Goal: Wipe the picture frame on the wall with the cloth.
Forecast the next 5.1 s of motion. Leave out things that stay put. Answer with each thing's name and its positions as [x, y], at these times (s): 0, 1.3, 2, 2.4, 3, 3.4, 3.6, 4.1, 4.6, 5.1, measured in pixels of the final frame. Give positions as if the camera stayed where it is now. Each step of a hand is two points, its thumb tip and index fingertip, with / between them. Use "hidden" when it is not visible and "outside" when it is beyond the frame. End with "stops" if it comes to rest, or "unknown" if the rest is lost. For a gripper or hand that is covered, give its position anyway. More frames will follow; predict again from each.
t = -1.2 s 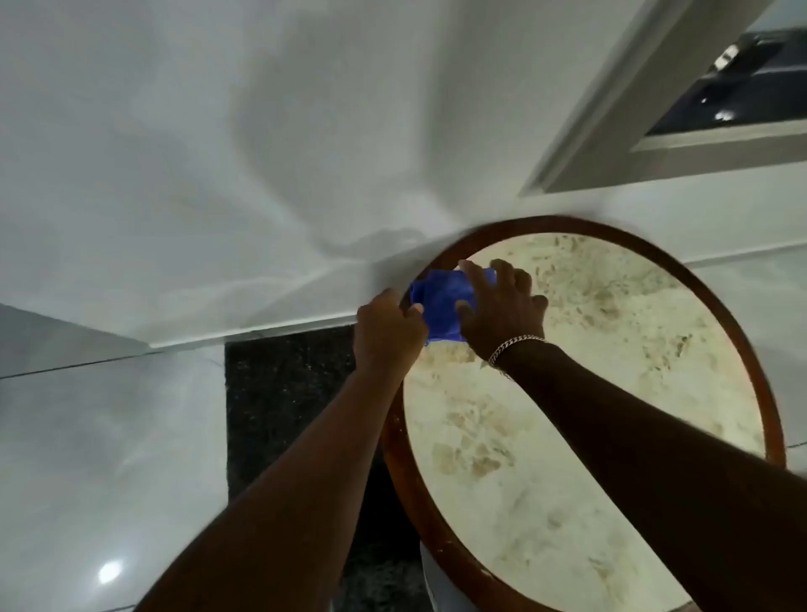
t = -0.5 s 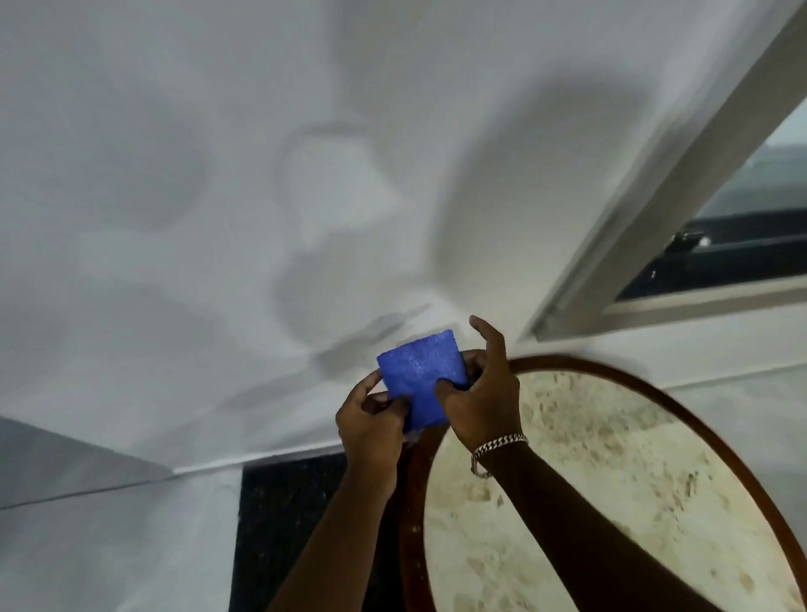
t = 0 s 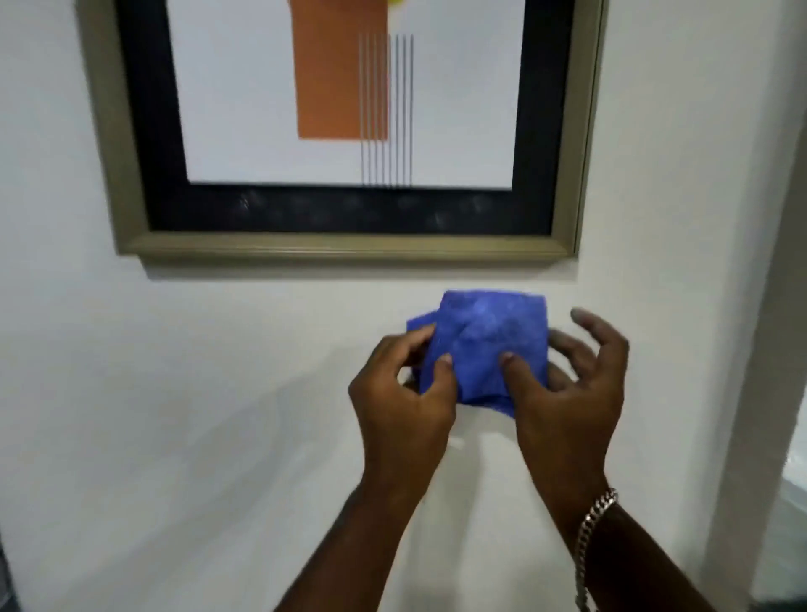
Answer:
blue cloth: [487, 347] [465, 226] [415, 226] [395, 224] [341, 220] [334, 219] [323, 222] [295, 224] [270, 221] [249, 228]
left hand: [444, 361]/[439, 334] [337, 118]/[344, 19] [331, 120]/[337, 18] [309, 125]/[317, 21] [293, 132]/[302, 24] [287, 115]/outside [281, 104]/outside [278, 110]/outside [267, 112]/outside [263, 97]/[278, 5]
right hand: [508, 359]/[570, 316] [423, 238]/[451, 208] [380, 234]/[410, 203] [347, 228]/[382, 199] [303, 222]/[337, 200] [288, 228]/[323, 203] [271, 227]/[306, 202] [244, 223]/[277, 200] [224, 224]/[254, 206] [200, 228]/[236, 205]

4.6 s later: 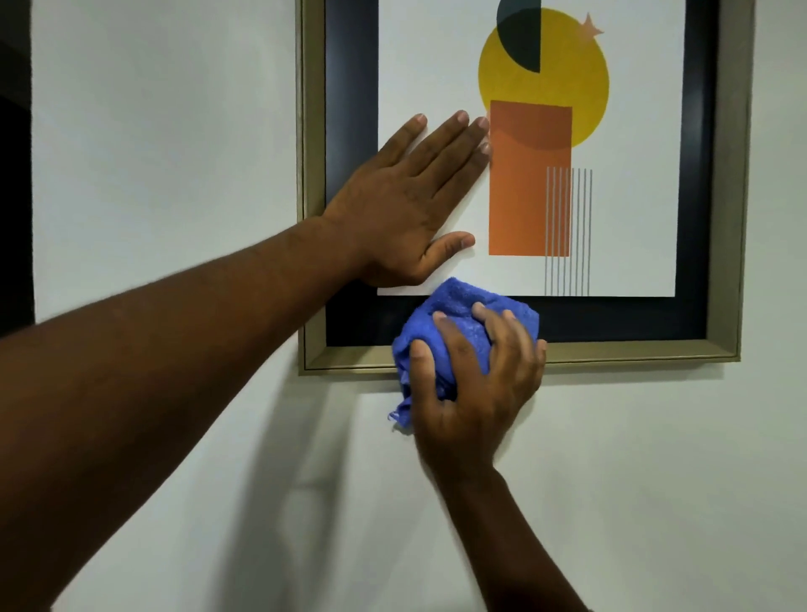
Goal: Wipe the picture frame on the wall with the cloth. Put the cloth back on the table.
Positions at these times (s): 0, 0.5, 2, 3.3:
blue cloth: [464, 337] [448, 345] [536, 353] outside
left hand: [472, 233]/[483, 137] [470, 221]/[488, 142] [485, 318]/[479, 246] outside
right hand: [420, 341]/[435, 319] [403, 348]/[421, 318] [543, 412]/[530, 334] outside

